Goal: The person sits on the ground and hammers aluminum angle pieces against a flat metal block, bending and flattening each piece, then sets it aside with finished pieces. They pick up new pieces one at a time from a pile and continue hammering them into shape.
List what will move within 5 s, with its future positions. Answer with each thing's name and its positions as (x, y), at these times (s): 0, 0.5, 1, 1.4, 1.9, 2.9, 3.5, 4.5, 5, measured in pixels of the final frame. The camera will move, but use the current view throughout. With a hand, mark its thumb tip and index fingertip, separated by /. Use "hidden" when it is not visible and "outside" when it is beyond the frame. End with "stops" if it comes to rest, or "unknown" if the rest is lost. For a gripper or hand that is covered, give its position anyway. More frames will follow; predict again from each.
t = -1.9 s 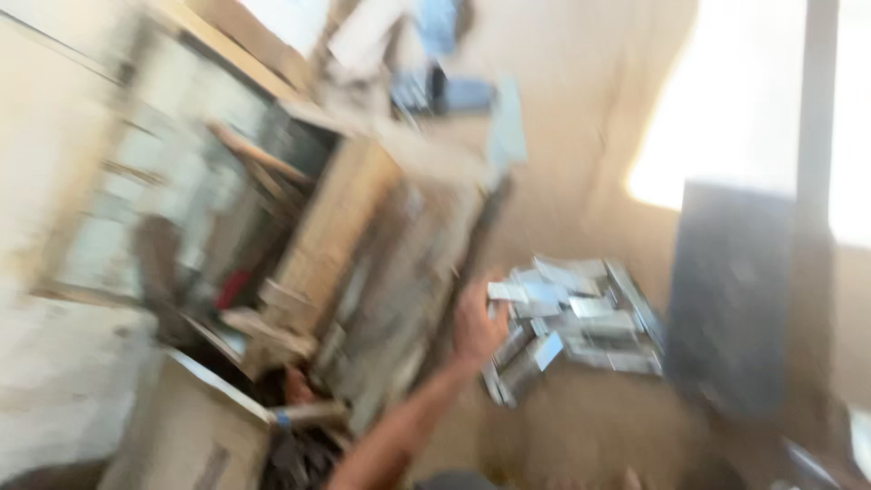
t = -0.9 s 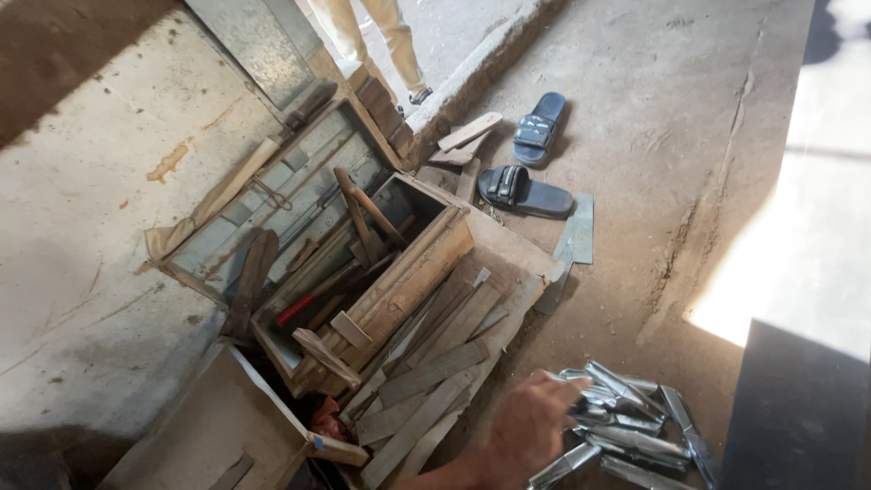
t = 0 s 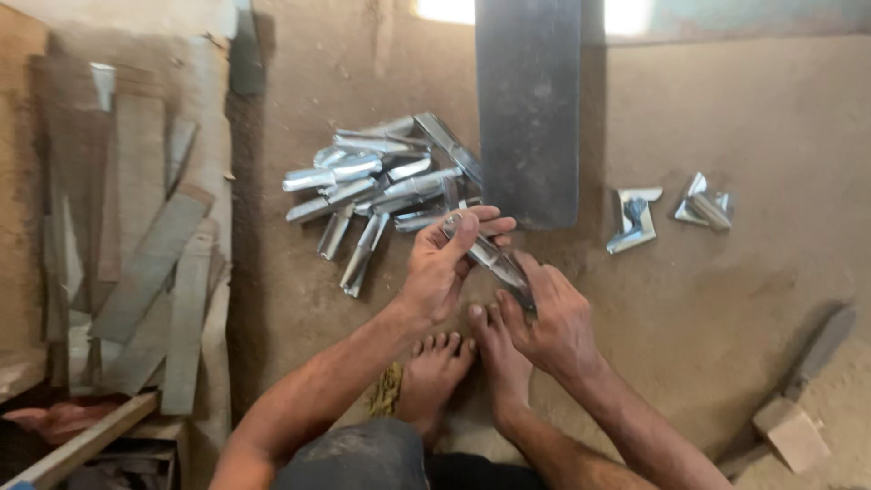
hammer with wooden handle: hidden hidden (556, 330) (576, 342) (542, 267) (550, 264) (626, 264) (606, 230) (594, 228)
shiny aluminum angle piece: (493, 259) (509, 284) (497, 291) (490, 229) (486, 219) (489, 218) (519, 157) (516, 181) (512, 181)
left hand: (466, 223)/(492, 214) (532, 299)/(539, 245) (500, 316)/(483, 242) (490, 244)/(465, 161) (499, 250)/(490, 162) (494, 248)/(488, 166) (555, 196)/(534, 110) (507, 254)/(514, 130) (498, 256)/(510, 114)
right hand: (507, 301)/(523, 261) (508, 308)/(507, 304) (541, 335)/(547, 307) (584, 381)/(597, 359) (547, 302)/(559, 276) (562, 306)/(573, 273) (621, 316)/(653, 276) (603, 274)/(628, 231) (589, 272)/(610, 232)

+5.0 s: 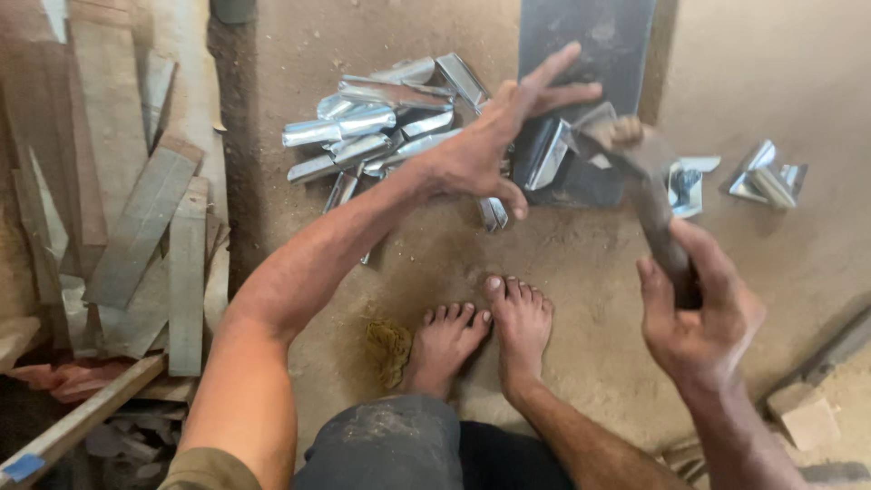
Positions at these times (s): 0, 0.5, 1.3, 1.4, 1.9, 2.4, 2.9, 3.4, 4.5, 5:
hammer with wooden handle: (653, 207) (641, 234) (601, 229) (657, 218) (631, 172) (653, 244) (593, 267) (577, 253) (570, 272) (603, 274)
shiny aluminum angle piece: (558, 142) (567, 141) (573, 141) (561, 146) (565, 143) (510, 217) (510, 179) (528, 190) (523, 194) (492, 174)
left hand: (531, 227)/(568, 55) (567, 186)/(591, 38) (542, 230)/(573, 61) (543, 231)/(575, 62) (546, 219)/(577, 61) (535, 248)/(525, 189) (525, 215)/(521, 145) (547, 211)/(527, 119) (543, 224)/(536, 125) (515, 192)/(480, 108)
right hand: (639, 256)/(675, 215) (648, 263)/(671, 250) (617, 270)/(646, 245) (637, 261)/(677, 228) (632, 249)/(656, 193) (649, 295)/(679, 250) (606, 317)/(622, 282) (584, 291)/(585, 251) (583, 304)/(580, 270) (614, 313)/(633, 287)

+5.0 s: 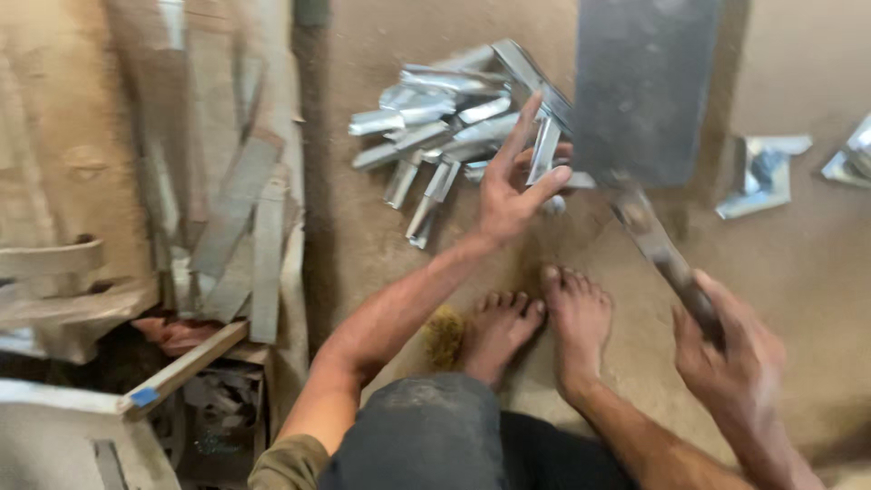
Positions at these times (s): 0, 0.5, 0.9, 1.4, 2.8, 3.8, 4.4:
hammer with wooden handle: (667, 261) (594, 292) (600, 306) hidden (655, 309) (648, 204) (660, 218)
shiny aluminum angle piece: (548, 158) (642, 188) (750, 223) stops
shiny aluminum angle piece: (400, 117) (400, 131) (400, 146) (583, 227) (581, 177) (568, 166) hidden
left hand: (572, 176)/(537, 93) (442, 105)/(399, 21) (422, 152)/(365, 73) (578, 180)/(597, 185) (582, 200)/(569, 99) (595, 190)/(588, 93) (593, 187)/(595, 99)
right hand: (678, 304)/(700, 275) (618, 316)/(623, 295) (644, 276)/(649, 242) (599, 262)/(625, 225) (658, 368)/(670, 352) (559, 287)/(562, 252) (563, 290)/(559, 245)

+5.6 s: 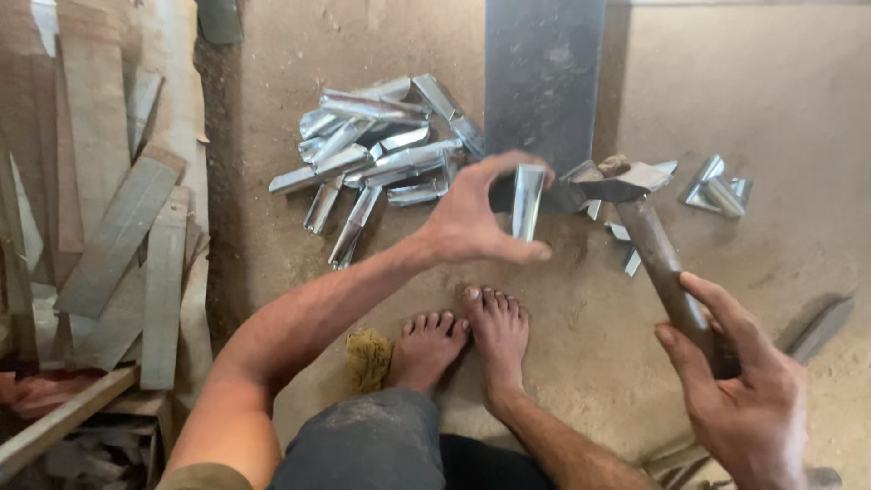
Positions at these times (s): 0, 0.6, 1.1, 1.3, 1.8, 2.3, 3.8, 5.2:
hammer with wooden handle: (663, 265) (644, 239) (580, 191) (594, 231) (612, 257) (604, 221) (579, 253) (572, 312)
shiny aluminum angle piece: (527, 201) (533, 155) (527, 166) (527, 159) (523, 156) (522, 159) (495, 214) (496, 183)
left hand: (542, 243)/(550, 162) (509, 245)/(529, 97) (511, 238)/(535, 83) (498, 236)/(531, 78) (550, 172)/(546, 98) (511, 236)/(518, 89) (509, 229)/(496, 175) (494, 218)/(475, 136)
right hand: (662, 334)/(695, 278) (651, 303)/(686, 258) (604, 251)/(628, 210) (599, 275)/(619, 248) (615, 288)/(635, 273) (615, 256)/(628, 247) (592, 315)/(612, 277) (579, 347)/(602, 323)

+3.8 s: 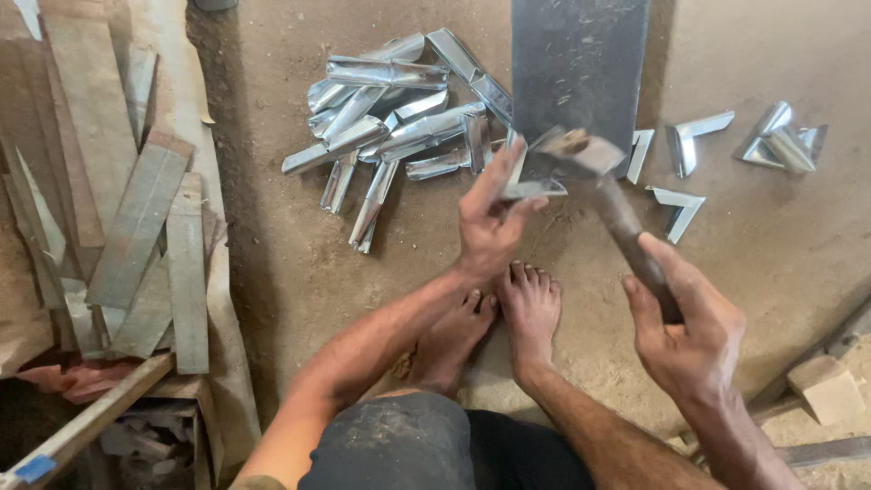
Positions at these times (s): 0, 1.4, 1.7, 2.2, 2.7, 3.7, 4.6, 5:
hammer with wooden handle: (623, 225) (611, 285) (534, 286) (537, 276) (537, 276) hidden (570, 297) (629, 257)
shiny aluminum angle piece: (521, 180) (522, 146) (723, 58) stops
shiny aluminum angle piece: (333, 146) (333, 146) (333, 146) (364, 98) (374, 156) (555, 238) (526, 182) (526, 167)
left hand: (538, 196)/(523, 137) (523, 188)/(500, 94) (404, 136)/(375, 73) (332, 120)/(306, 84) (351, 134)/(366, 99) (570, 244)/(573, 212) (538, 213)/(505, 109) (538, 207)/(520, 107)
right hand: (633, 288)/(657, 247) (616, 318)/(641, 292) (556, 326)/(559, 300) (570, 300)/(572, 274) (557, 274)/(557, 241) (537, 262)/(553, 276) (589, 345)/(603, 325) (628, 318)/(662, 277)

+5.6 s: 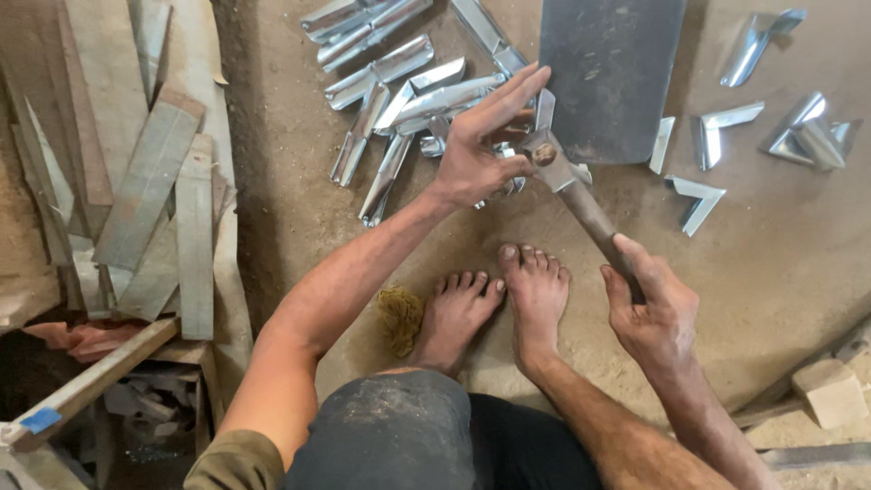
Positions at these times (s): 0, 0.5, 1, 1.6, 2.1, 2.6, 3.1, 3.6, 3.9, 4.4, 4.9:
hammer with wooden handle: (591, 218) (685, 244) (718, 223) (766, 230) (682, 147) (670, 140) (677, 196) (728, 224) (691, 165) (695, 174) (702, 136)
shiny aluminum angle piece: (547, 129) (548, 108) (598, 62) (562, 104) (581, 94) (577, 98) (578, 94) (603, 82) (589, 92) stops
left hand: (551, 179)/(548, 66) (566, 159)/(556, 45) (613, 125)/outside (567, 203)/(571, 72) (556, 181)/(603, 3) (555, 181)/outside (557, 184)/(613, 2) (659, 117)/outside (567, 185)/outside (554, 192)/(606, 6) (548, 188)/(599, 12)
right hand: (604, 276)/(623, 243) (657, 284)/(711, 252) (705, 290)/(754, 239) (749, 298)/(802, 256) (680, 222)/(716, 178) (671, 204)/(702, 163) (665, 226)/(695, 213) (708, 275)/(753, 263) (692, 204)/(718, 193) (677, 231)/(720, 205) (683, 220)/(712, 184)

